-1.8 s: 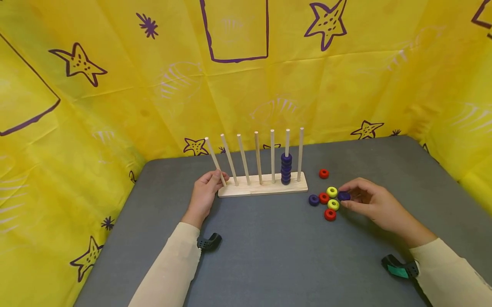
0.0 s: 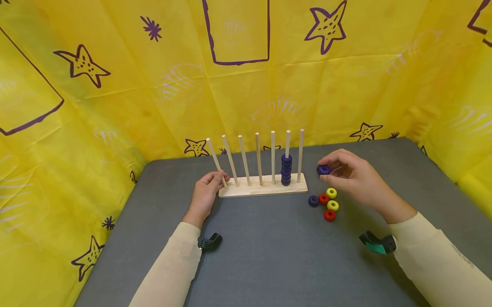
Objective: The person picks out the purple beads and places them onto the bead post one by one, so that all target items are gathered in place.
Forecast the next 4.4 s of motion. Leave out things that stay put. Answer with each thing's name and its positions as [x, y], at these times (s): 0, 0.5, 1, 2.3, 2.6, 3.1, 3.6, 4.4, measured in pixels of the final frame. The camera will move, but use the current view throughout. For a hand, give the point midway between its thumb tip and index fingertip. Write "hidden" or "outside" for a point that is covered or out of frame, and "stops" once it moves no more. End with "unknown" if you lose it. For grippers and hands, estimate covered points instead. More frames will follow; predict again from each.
purple bead: [324, 170] [317, 160] [308, 149] [290, 132] [288, 131] [288, 132] [287, 153] [287, 153]
right hand: [319, 173] [312, 163] [304, 153] [285, 132] [284, 132] [284, 133] [282, 136] [291, 132]

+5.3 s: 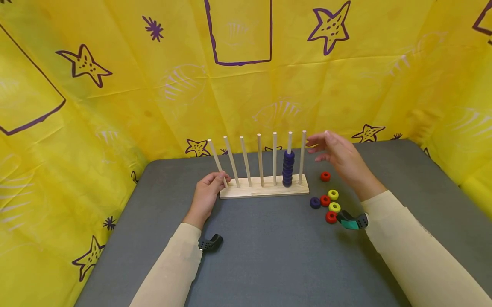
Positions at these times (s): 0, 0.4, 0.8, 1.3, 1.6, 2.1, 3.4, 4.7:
purple bead: [315, 203] [315, 203] [315, 203] [315, 203] [315, 203] [315, 200] [315, 192] [318, 183]
right hand: [315, 137] [317, 148] [318, 162] [312, 184] [310, 193] [309, 202] [310, 194] [313, 185]

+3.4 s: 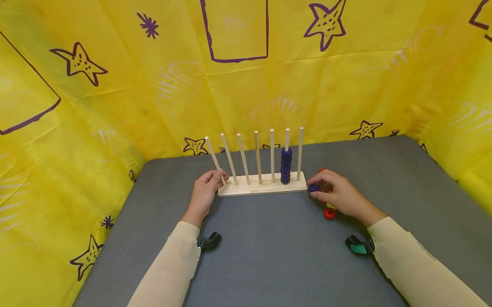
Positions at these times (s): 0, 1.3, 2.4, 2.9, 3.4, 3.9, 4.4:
purple bead: [313, 188] [315, 180] [314, 167] [303, 150] [296, 134] [290, 129] [288, 128]
right hand: [308, 191] [311, 182] [308, 170] [297, 151] [289, 134] [284, 131] [282, 129]

